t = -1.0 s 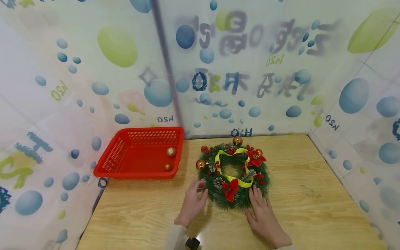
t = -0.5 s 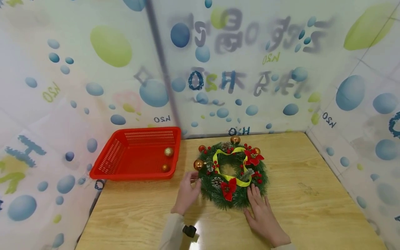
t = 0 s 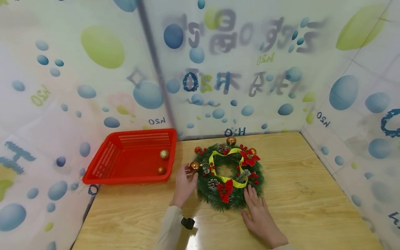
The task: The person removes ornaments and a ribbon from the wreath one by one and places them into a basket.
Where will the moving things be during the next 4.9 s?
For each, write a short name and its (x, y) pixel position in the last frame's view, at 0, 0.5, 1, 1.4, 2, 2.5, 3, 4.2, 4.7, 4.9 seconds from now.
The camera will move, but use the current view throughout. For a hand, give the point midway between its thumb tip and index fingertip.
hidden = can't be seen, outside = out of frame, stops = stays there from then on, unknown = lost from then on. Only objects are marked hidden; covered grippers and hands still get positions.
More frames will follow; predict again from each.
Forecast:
shiny copper ball ornament: (194, 167) (195, 165) (197, 163) (200, 162) (201, 158) (198, 157) (193, 156) (166, 149) (148, 150) (144, 150)
left hand: (190, 169) (191, 165) (194, 163) (197, 161) (200, 157) (196, 157) (192, 156) (163, 149) (145, 150) (141, 150)

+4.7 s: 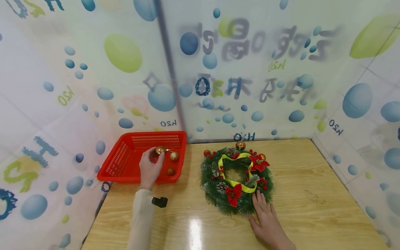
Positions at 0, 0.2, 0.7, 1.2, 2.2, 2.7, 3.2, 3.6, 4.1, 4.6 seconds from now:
shiny copper ball ornament: (160, 151) (156, 151) (148, 151) (172, 165) stops
left hand: (157, 151) (152, 151) (145, 151) (141, 151) (162, 154) (177, 159) (193, 166) (201, 174) (205, 178) (205, 181)

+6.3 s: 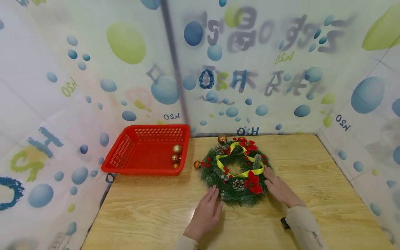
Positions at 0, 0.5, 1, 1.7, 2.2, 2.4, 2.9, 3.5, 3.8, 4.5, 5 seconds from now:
orange-gold ball ornament: (198, 165) (198, 166) (198, 169) (198, 169) (198, 169) (197, 169) (197, 172) (199, 180) (201, 183) (205, 188) (205, 187)
shiny copper ball ornament: (223, 140) (221, 139) (218, 140) (219, 140) (219, 140) (218, 140) (217, 140) (212, 144) (211, 145) stops
left hand: (216, 196) (219, 197) (223, 198) (212, 180) (209, 179) (208, 179) (209, 182) (214, 189) (217, 192) (220, 196) (200, 187)
right hand: (261, 173) (261, 170) (261, 161) (248, 186) (246, 186) (245, 186) (247, 184) (251, 178) (252, 175) (254, 171) (249, 184)

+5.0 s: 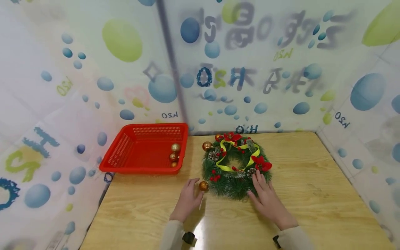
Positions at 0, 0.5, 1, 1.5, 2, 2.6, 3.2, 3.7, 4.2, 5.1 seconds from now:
orange-gold ball ornament: (203, 186) (201, 186) (203, 186) (204, 184) (203, 181) (197, 177) (192, 167) (181, 159) (170, 150) (148, 151)
left hand: (198, 186) (201, 186) (201, 186) (203, 184) (203, 181) (198, 176) (192, 166) (182, 158) (170, 149) (146, 149)

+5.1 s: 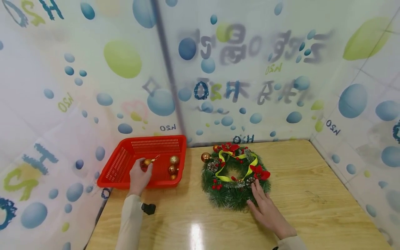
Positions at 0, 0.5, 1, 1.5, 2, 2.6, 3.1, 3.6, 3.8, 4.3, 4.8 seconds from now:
orange-gold ball ornament: (148, 162) (143, 171) (139, 180) stops
shiny copper ball ornament: (206, 158) (206, 158) (206, 158) (206, 158) (206, 158) (206, 157) (202, 164) (202, 170) (202, 173) (204, 176) (204, 178)
left hand: (145, 161) (157, 164) (191, 168) (205, 181) (204, 180) (204, 186) (208, 196) (214, 203) (216, 206) (221, 209) (223, 210)
right hand: (246, 192) (246, 192) (247, 192) (247, 193) (246, 200) (242, 203) (247, 196) (252, 190) (254, 188) unknown

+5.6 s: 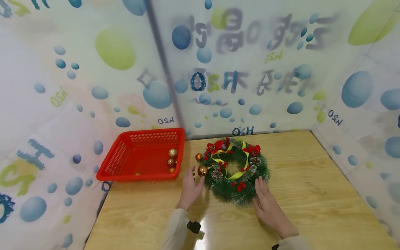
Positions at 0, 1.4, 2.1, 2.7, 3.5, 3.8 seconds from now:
shiny copper ball ornament: (202, 171) (206, 161) (183, 156) (160, 156) (158, 172) (158, 172)
left hand: (196, 171) (204, 161) (181, 156) (158, 156) (143, 156) (151, 155)

